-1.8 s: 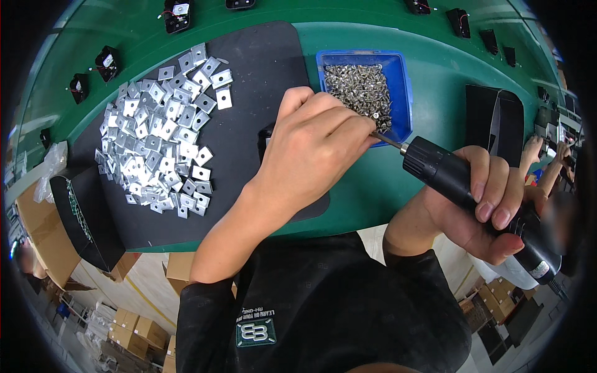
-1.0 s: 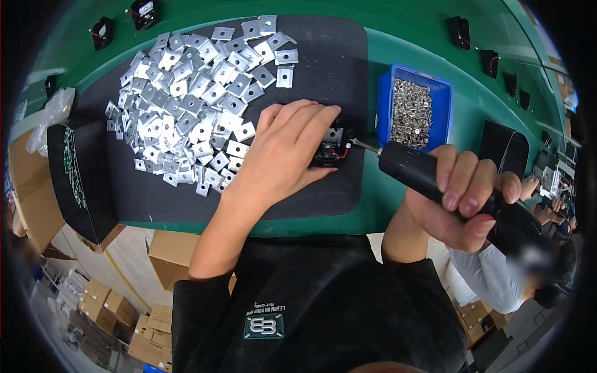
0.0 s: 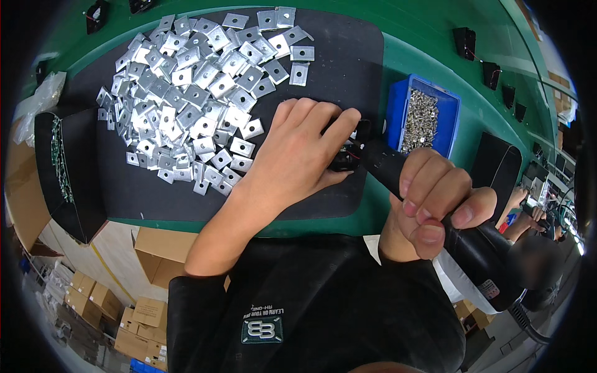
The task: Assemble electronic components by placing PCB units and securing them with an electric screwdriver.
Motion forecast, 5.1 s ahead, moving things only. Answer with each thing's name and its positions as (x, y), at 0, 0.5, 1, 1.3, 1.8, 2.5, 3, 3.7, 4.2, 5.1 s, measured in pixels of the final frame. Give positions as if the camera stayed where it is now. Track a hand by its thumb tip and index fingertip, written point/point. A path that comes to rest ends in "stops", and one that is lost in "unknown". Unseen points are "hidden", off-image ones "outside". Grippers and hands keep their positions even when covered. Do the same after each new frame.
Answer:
black electric screwdriver: (452, 219) (507, 203) (510, 194) (505, 194) (503, 205) (501, 199) (500, 198) (499, 195) (496, 209) (476, 258)
black housing with circuit board: (345, 147) (377, 56) (376, 14) outside stops
black housing with circuit board: (478, 55) (478, 55) (478, 55) (464, 39) (379, 83) (342, 134) (342, 134) (346, 135) (351, 138) (351, 138)
square metal plate with hole: (378, 78) (392, 45) (408, 13) outside outside outside outside outside outside hidden
square metal plate with hole: hidden hidden hidden hidden hidden (296, 75) (331, 114) (345, 126) (350, 130) (350, 130)
left hand: (335, 169)/(356, 117) (367, 79)/(389, 19) (450, 40)/(466, 3) (450, 50)/(452, 23) (354, 116)/(390, 47) (296, 87)/(284, 71) (318, 124)/(317, 111) (342, 132)/(344, 111) (341, 138)/(360, 101) (355, 211)/(358, 203)
right hand: (423, 242)/(465, 221) (514, 223)/(534, 192) (508, 202)/(517, 172) (501, 189)/(519, 171) (511, 220)/(527, 195) (507, 212)/(525, 186) (506, 210)/(525, 185) (504, 210)/(528, 183) (511, 242)/(534, 212) (493, 311)/(525, 277)

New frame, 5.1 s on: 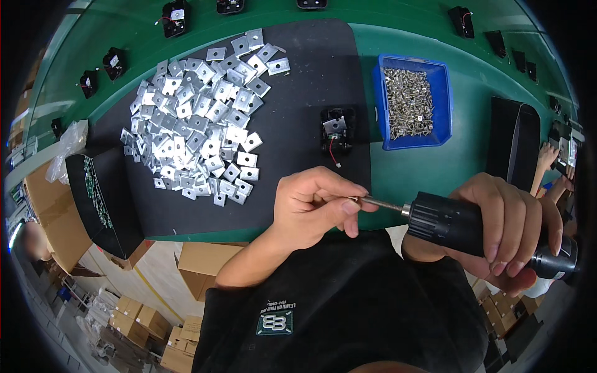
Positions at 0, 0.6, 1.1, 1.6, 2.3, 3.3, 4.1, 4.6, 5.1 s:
black electric screwdriver: (485, 233) (480, 241) (480, 212) (451, 177) (437, 181) (522, 173) (528, 176) (517, 172) (512, 171)
black housing with circuit board: (337, 131) (337, 131) (337, 131) (337, 139) (340, 136) outside outside stops
black housing with circuit board: (461, 21) (461, 21) (461, 21) (461, 21) (461, 21) (461, 21) (422, 2) (289, 90) (283, 119)
square metal plate with hole: (334, 125) (334, 125) (334, 125) (339, 127) (342, 124) outside outside stops
left hand: (351, 201)/(353, 192) (340, 212)/(352, 203) (318, 177)/(307, 115) (327, 161)/(343, 107) (333, 162)/(348, 106) (361, 3)/outside (414, 23)/outside (295, 124)/(280, 91) (294, 146)/(268, 119)
right hand: (512, 295)/(548, 249) (508, 305)/(546, 263) (509, 268)/(546, 222) (458, 207)/(499, 143) (402, 188)/(452, 166) (519, 183)/(532, 156) (516, 186)/(529, 158) (521, 191)/(535, 154) (518, 189)/(535, 152)

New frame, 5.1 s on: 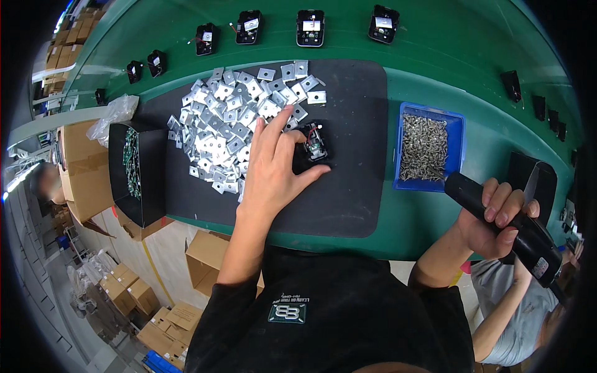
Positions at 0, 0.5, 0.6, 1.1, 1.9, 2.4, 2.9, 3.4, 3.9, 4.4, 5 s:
black electric screwdriver: (506, 224) (502, 219) (503, 221) (502, 219) (503, 220) (506, 224) (505, 224) (504, 224) (501, 224) (499, 232) (447, 295)
black housing with circuit board: (313, 143) (321, 135) (327, 133) (326, 130) (338, 152) stops
square metal plate with hole: (316, 97) (316, 97) (316, 97) (316, 97) (316, 97) (318, 101) (328, 145) (338, 144) stops
small silver screw: hidden hidden hidden hidden hidden hidden (328, 112) (328, 112) (328, 112) (327, 133) (348, 229)
left hand: (319, 168)/(301, 140) (313, 165)/(309, 140) (314, 166)/(314, 140) (325, 158)/(321, 134) (357, 183)/(334, 153) (312, 106)/(313, 95) (325, 152)/(322, 144) (336, 150)/(330, 136) (311, 117)/(311, 106) (318, 140)/(317, 135) (344, 233)/(345, 224)
right hand: (508, 242)/(532, 208) (508, 240)/(532, 204) (506, 242)/(530, 206) (507, 240)/(531, 204) (507, 240)/(530, 205) (505, 243)/(529, 208) (507, 245)/(533, 209) (504, 247)/(529, 210) (502, 249)/(530, 212) (506, 272)/(534, 237) (447, 354)/(493, 339)

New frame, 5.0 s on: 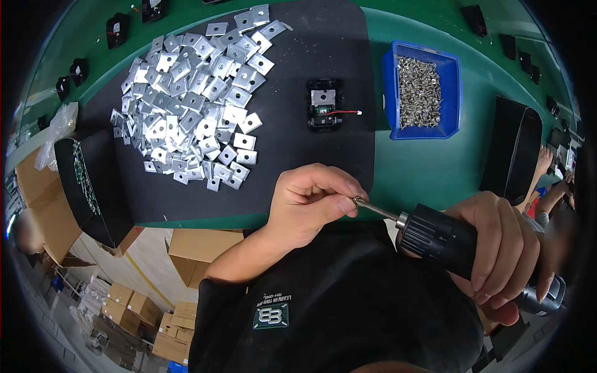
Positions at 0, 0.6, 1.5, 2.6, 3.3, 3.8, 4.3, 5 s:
black electric screwdriver: (480, 256) (476, 241) (459, 153) (524, 181) (523, 150) (528, 169) (519, 161) (512, 153)
black housing with circuit board: (325, 104) (325, 104) (328, 111) (329, 94) outside stops
black housing with circuit board: (474, 20) (474, 20) (474, 20) (474, 20) (474, 20) (467, 9) (327, 114) (326, 112)
square metal plate with hole: (323, 97) (323, 97) (329, 98) (328, 86) (335, 14) outside stops
small silver screw: (357, 200) (342, 203) (321, 98) hidden hidden hidden hidden hidden
left hand: (348, 204)/(347, 193) (336, 204)/(337, 196) (324, 139)/(325, 76) (323, 121)/(325, 63) (449, 2)/outside (461, 17)/outside (305, 141)/(348, 97) (248, 159)/(242, 143)
right hand: (491, 318)/(533, 295) (499, 311)/(534, 280) (466, 183)/(521, 119) (542, 234)/(577, 185) (512, 154)/(527, 111) (528, 190)/(545, 148) (535, 184)/(547, 147) (531, 181)/(541, 150)

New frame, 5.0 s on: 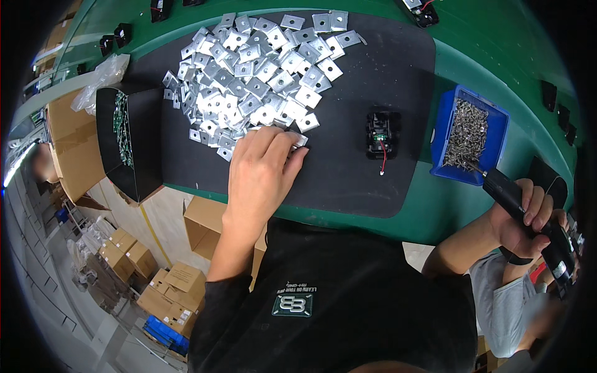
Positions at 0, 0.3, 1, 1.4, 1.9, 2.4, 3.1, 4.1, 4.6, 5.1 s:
black electric screwdriver: (532, 219) (531, 221) (532, 222) (530, 224) (531, 232) (534, 238) (512, 255) (501, 265) (495, 276) (489, 285)
square metal plate with hole: (298, 141) (299, 147) (325, 158) (322, 166) (385, 137) (379, 123) (388, 123) stops
left hand: (296, 154)/(295, 137) (292, 152)/(292, 138) (321, 174)/(318, 160) (315, 169)/(315, 154) (371, 142)/(371, 132) (375, 124)/(383, 103) (406, 190)/(412, 174) (383, 198)/(412, 186) stops
right hand: (540, 250)/(558, 225) (541, 253)/(558, 227) (539, 258)/(560, 229) (537, 263)/(559, 234) (532, 282)/(559, 252) (535, 290)/(565, 258) (518, 319)/(553, 286) (507, 331)/(547, 301) (482, 343)/(526, 328) (467, 344)/(502, 353)

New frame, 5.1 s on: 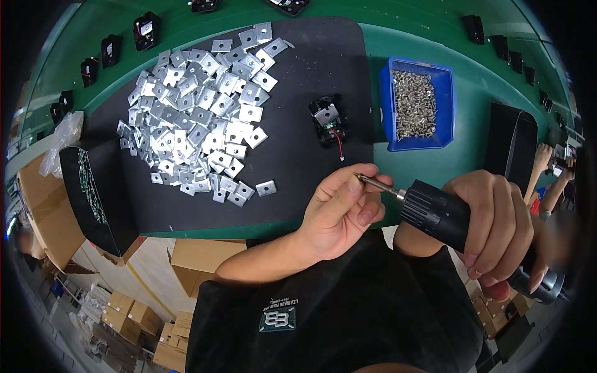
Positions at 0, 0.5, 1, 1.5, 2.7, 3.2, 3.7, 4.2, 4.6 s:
black electric screwdriver: (480, 233) (477, 211) (448, 167) (441, 159) (508, 172) (512, 174) (500, 174) (452, 175) (441, 133)
black housing with circuit board: (329, 120) (329, 120) (326, 129) (329, 130) outside outside stops
black housing with circuit board: (473, 29) (473, 29) (473, 29) (473, 29) (473, 29) (473, 29) outside (311, 139) (317, 132)
square metal plate with hole: (326, 115) (326, 115) (326, 115) (331, 112) outside outside stops
left hand: (345, 183)/(368, 165) (354, 212)/(351, 196) (325, 154)/(323, 94) (326, 151)/(331, 95) (342, 8)/outside (448, 40)/outside (427, 13)/outside (301, 166)/(307, 112) (271, 205)/(265, 185)
right hand: (481, 297)/(524, 290) (485, 280)/(532, 255) (450, 204)/(491, 144) (425, 169)/(466, 144) (501, 173)/(517, 139) (500, 191)/(520, 150) (513, 201)/(533, 160) (412, 169)/(473, 116) (392, 100)/(446, 62)

